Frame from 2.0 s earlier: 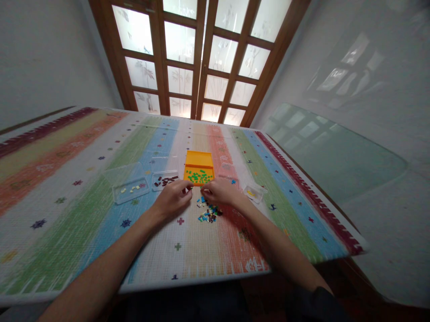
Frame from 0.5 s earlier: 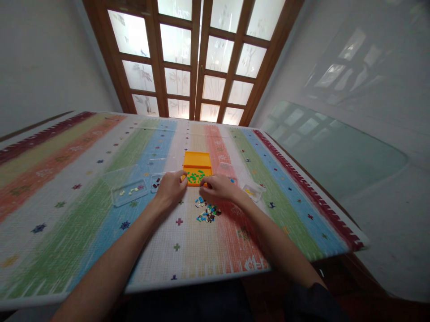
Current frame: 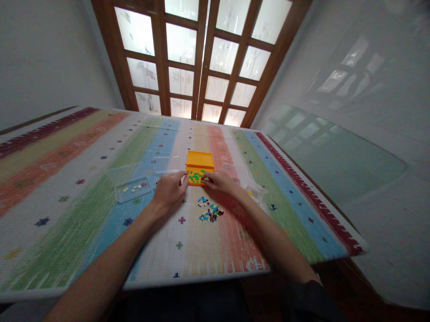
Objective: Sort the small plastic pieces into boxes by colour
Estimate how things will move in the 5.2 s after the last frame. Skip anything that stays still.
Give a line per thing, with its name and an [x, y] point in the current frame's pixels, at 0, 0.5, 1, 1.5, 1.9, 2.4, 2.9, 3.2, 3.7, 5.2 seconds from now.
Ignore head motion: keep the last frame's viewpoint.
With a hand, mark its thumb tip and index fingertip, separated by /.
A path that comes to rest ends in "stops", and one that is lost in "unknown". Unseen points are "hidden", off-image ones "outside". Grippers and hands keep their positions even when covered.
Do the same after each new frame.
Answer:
left hand: [186, 178]/[188, 175] [191, 190]/[189, 192] [195, 198]/[193, 202] [203, 207]/[207, 208] [204, 216]/[211, 214] [195, 216]/[198, 222] [196, 222]/[197, 228] [196, 221]/[200, 228] [196, 222]/[197, 228] [214, 216]/[216, 220]
right hand: [205, 181]/[201, 181] [201, 172]/[201, 173] [208, 183]/[204, 184] [222, 210]/[215, 212] [224, 207]/[217, 209] [221, 207]/[217, 210] [224, 217]/[219, 220] [222, 212]/[217, 215] [217, 212]/[216, 214] [227, 214]/[225, 217]

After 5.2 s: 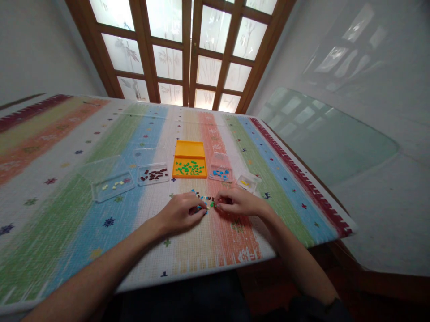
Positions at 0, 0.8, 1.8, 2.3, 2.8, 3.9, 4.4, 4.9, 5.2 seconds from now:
left hand: [204, 210]/[206, 213] [199, 208]/[203, 208] [186, 195]/[182, 203] stops
right hand: [218, 207]/[217, 209] [220, 209]/[213, 204] [217, 214]/[221, 220] [223, 212]/[219, 214] [217, 214]/[219, 217] [210, 214]/[206, 211] [211, 213]/[207, 212] [211, 211]/[211, 210] [211, 210]/[212, 210]

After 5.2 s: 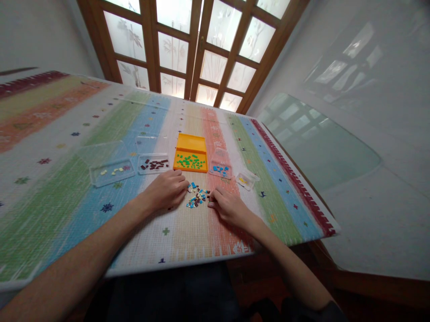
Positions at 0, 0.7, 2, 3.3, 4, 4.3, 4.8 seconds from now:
right hand: [209, 203]/[210, 203] [215, 205]/[216, 209] [224, 199]/[224, 200] [211, 205]/[210, 205] [215, 201]/[211, 204] stops

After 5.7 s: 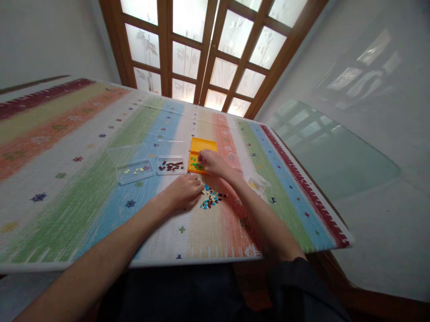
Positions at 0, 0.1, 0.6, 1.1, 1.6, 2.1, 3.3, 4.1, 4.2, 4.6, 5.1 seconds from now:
left hand: [200, 192]/[196, 196] [200, 192]/[197, 196] [200, 193]/[197, 197] [199, 193]/[196, 197] [199, 193]/[196, 197] [200, 193]/[197, 196] [199, 193]/[196, 197] [199, 194]/[196, 196] [199, 193]/[195, 197] [200, 193]/[197, 197] [204, 199]/[203, 203]
right hand: [204, 163]/[199, 164] [200, 162]/[195, 163] [197, 160]/[191, 162] [197, 159]/[190, 159] [202, 160]/[194, 161] [200, 160]/[192, 160] [199, 158]/[194, 157] [198, 155]/[194, 154] [201, 153]/[196, 153] [221, 180]/[215, 181] [226, 195]/[220, 198]

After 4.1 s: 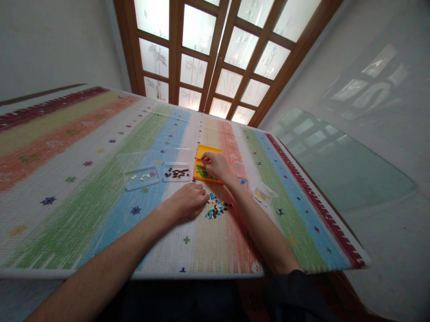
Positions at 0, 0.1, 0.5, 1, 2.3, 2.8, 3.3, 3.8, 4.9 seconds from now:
left hand: [204, 202]/[201, 205] [204, 202]/[200, 205] [206, 202]/[203, 205] [210, 208]/[208, 212] [204, 213]/[206, 218] [206, 213]/[205, 221] [209, 212]/[208, 218] [206, 181]/[205, 183] [210, 193]/[210, 195]
right hand: [204, 162]/[200, 161] [207, 160]/[202, 160] [227, 188]/[220, 190] [232, 205]/[225, 207] [234, 202]/[233, 207] [234, 203]/[233, 209] [233, 203]/[233, 209] [233, 204]/[233, 209] [230, 205]/[229, 208]

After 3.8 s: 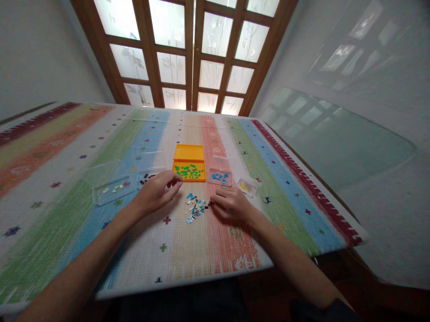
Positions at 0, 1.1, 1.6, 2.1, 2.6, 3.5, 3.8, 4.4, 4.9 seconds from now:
left hand: [179, 183]/[180, 185] [187, 194]/[189, 196] [186, 201]/[188, 205] [184, 201]/[187, 205] [190, 204]/[193, 205] [192, 202]/[192, 208] [196, 197]/[195, 202] [202, 197]/[203, 205] [198, 198]/[200, 205]

